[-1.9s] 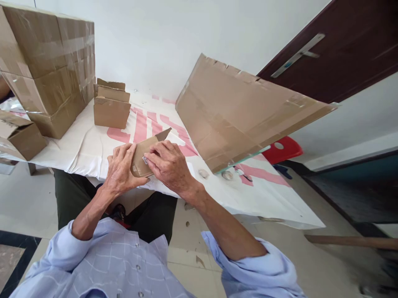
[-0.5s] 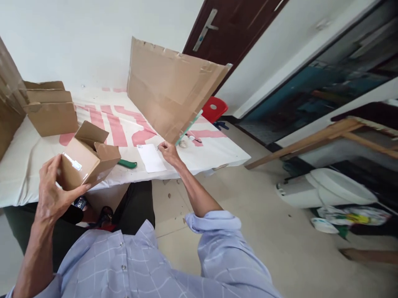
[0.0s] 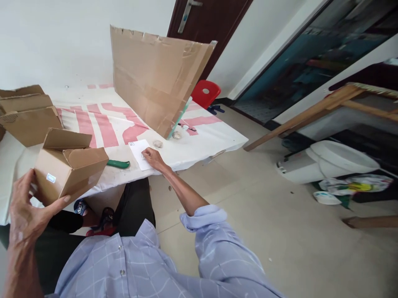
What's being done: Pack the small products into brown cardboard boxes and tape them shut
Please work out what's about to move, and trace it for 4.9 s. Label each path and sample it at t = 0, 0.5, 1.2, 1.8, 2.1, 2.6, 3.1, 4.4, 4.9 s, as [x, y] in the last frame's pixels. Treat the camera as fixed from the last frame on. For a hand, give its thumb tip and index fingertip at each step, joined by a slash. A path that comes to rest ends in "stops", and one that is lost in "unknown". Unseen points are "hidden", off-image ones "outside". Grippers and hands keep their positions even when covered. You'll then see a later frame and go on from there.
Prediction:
small open brown cardboard box: [70, 168] [70, 167] [69, 169] [74, 173] [77, 173] [78, 173] stops
small white label sticker: [142, 153] [138, 144] [133, 144] [127, 150] stops
small white label sticker: [51, 178] [51, 178] [50, 179] [67, 181] [77, 178] [77, 179] [79, 179] stops
left hand: [67, 193]/[38, 165] [67, 194]/[39, 167] [67, 194]/[38, 168] [79, 200]/[48, 171] [86, 198]/[59, 168] [90, 198]/[63, 167] stops
right hand: [144, 154]/[144, 155] [140, 144]/[140, 146] [138, 143]/[137, 145] [130, 134]/[127, 136] [72, 170]/[70, 172] [76, 175]/[81, 179] [77, 174]/[81, 177] [79, 176]/[78, 181] [82, 177]/[79, 182]

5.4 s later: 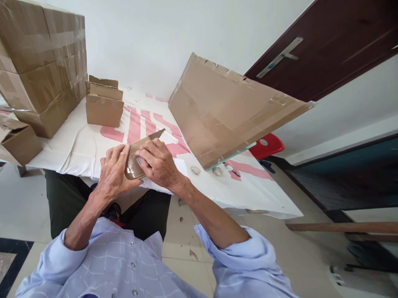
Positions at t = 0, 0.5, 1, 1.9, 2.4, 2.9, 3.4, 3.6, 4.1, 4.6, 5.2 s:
small white label sticker: [139, 161] [140, 161] [142, 164] [143, 163] [143, 162] [148, 158] [190, 141] [191, 154] [181, 153] [180, 154] [178, 157]
small white label sticker: hidden hidden hidden hidden hidden [144, 162] [133, 157] [130, 154] [131, 151] [131, 151] [134, 157]
left hand: [137, 180]/[132, 146] [138, 180]/[134, 145] [138, 180]/[135, 146] [139, 181]/[136, 146] [139, 181]/[136, 147] [138, 181]/[137, 146] [131, 175]/[127, 141] [130, 171]/[123, 138] [132, 167]/[126, 134] [133, 168]/[125, 134] [132, 175]/[128, 140]
right hand: [143, 157]/[135, 159] [140, 156]/[137, 160] [140, 155]/[134, 158] [140, 156]/[138, 161] [143, 158]/[141, 164] [149, 155]/[150, 163] [191, 141]/[191, 146] [192, 154]/[192, 155] [184, 154]/[181, 155] [182, 154]/[179, 155] [180, 156]/[177, 157]

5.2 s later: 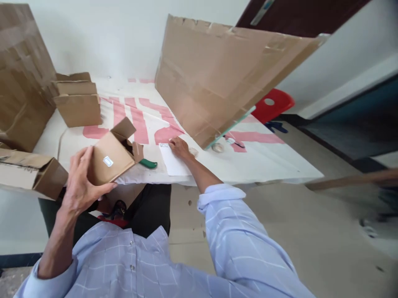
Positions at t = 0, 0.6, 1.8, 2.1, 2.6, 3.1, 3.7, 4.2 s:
small open brown cardboard box: [113, 156] [117, 156] [116, 160] [116, 160] [115, 159] [115, 160] [116, 160] [121, 159]
small white label sticker: [108, 161] [115, 161] hidden hidden [116, 165] [116, 166] [116, 168] [145, 144]
left hand: [111, 181]/[94, 146] [118, 182]/[103, 146] [119, 185]/[107, 150] [118, 185]/[107, 149] [119, 185]/[106, 149] stops
right hand: [170, 143]/[168, 145] [123, 151]/[117, 151] [115, 163]/[117, 167] [116, 163]/[116, 167] [116, 161]/[112, 163] [110, 161]/[112, 166] [113, 164]/[115, 169] [146, 142]/[146, 146]

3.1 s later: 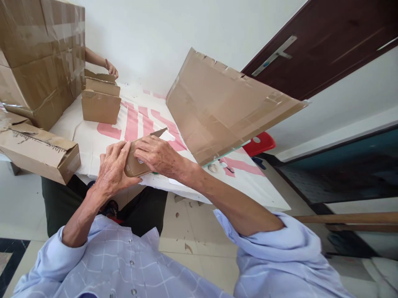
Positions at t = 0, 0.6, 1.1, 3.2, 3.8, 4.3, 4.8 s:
small open brown cardboard box: [139, 155] [140, 155] [145, 155] hidden [120, 165] [125, 166] [124, 164]
small white label sticker: [141, 160] [142, 161] [176, 145] [177, 150] [178, 159] stops
right hand: [137, 154]/[135, 159] [141, 157]/[139, 163] [181, 143]/[179, 147] [178, 148]/[172, 147] [134, 190]/[136, 191] [125, 168]/[120, 159] [124, 172]/[116, 160]

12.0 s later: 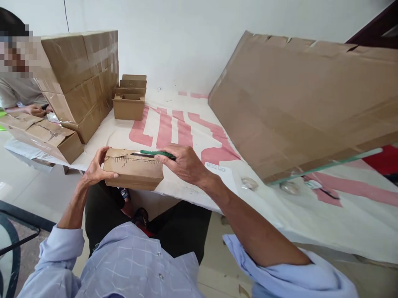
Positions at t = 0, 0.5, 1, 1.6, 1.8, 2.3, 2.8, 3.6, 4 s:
brown cardboard box with taped seam: [134, 168] [136, 171] [136, 167] [137, 166] [139, 172] [155, 170] [151, 165] [150, 159] [150, 159]
green utility knife: [155, 154] [133, 156] [186, 157] [185, 174] [184, 180] stops
red snack packet: hidden hidden hidden hidden [140, 172] [160, 171] [156, 154] [153, 103] [153, 115]
left hand: [118, 176]/[111, 147] [124, 180]/[112, 160] [121, 179]/[115, 149] [124, 187]/[116, 147] [124, 187]/[117, 149] [143, 200]/[133, 145] [134, 183]/[124, 143] [139, 118]/[139, 110] [145, 118]/[140, 118]
right hand: [156, 155]/[158, 161] [134, 157]/[139, 158] [185, 159]/[184, 161] [150, 177]/[149, 168] [148, 195]/[151, 197] [156, 178]/[153, 172] [169, 155]/[165, 155] [182, 106]/[181, 94] [163, 115]/[166, 122]

